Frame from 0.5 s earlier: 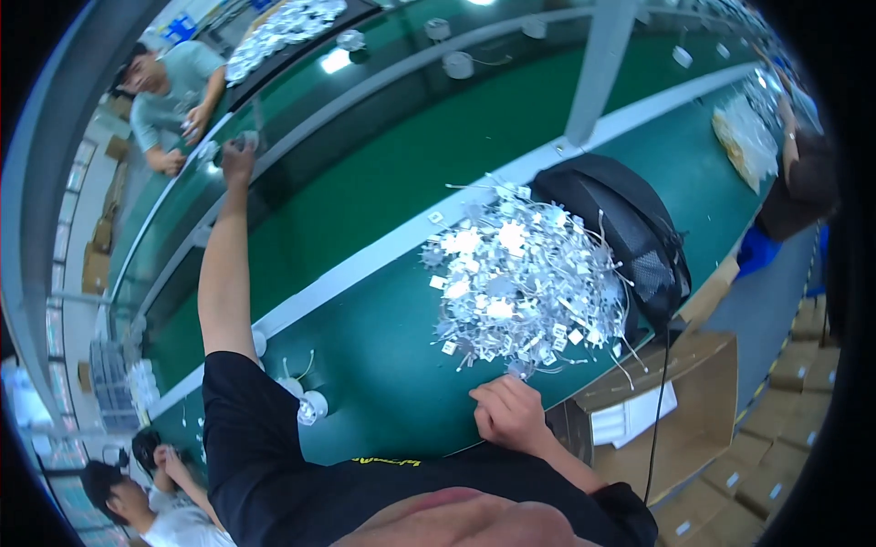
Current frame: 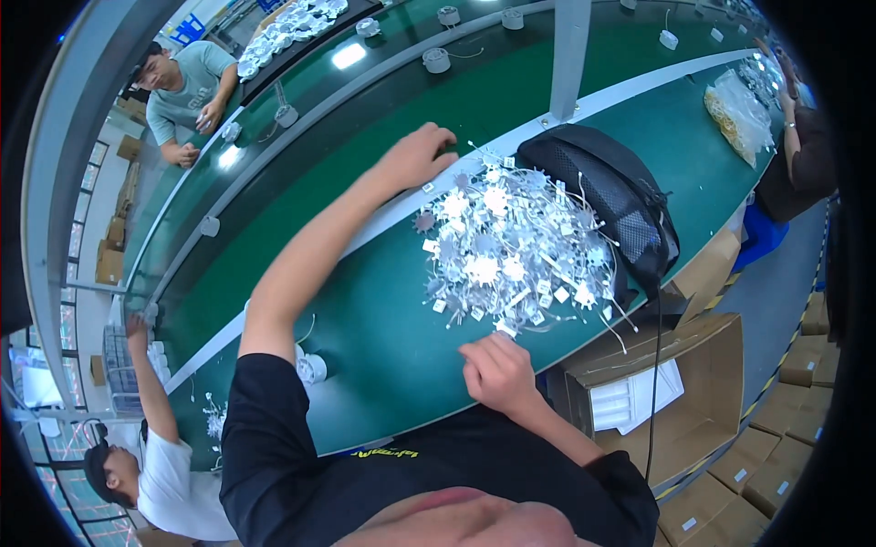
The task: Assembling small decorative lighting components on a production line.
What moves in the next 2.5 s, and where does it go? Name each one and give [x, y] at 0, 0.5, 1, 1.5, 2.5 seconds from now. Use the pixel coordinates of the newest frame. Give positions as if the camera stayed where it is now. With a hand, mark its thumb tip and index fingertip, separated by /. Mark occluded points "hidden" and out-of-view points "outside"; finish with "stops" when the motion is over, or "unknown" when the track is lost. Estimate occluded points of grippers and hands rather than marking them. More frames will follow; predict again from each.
star-shaped LED board with wire: hidden [444, 164] [408, 371] [406, 425] [398, 393]
left hand: [451, 155]/[449, 144] [399, 173]/[394, 172] [390, 381]/[389, 390] [361, 440]/[357, 441] [338, 395]/[341, 381]
right hand: [474, 357]/[465, 352] [473, 351]/[465, 349] [431, 380]/[412, 349] [406, 416]/[395, 404] [408, 394]/[407, 388]

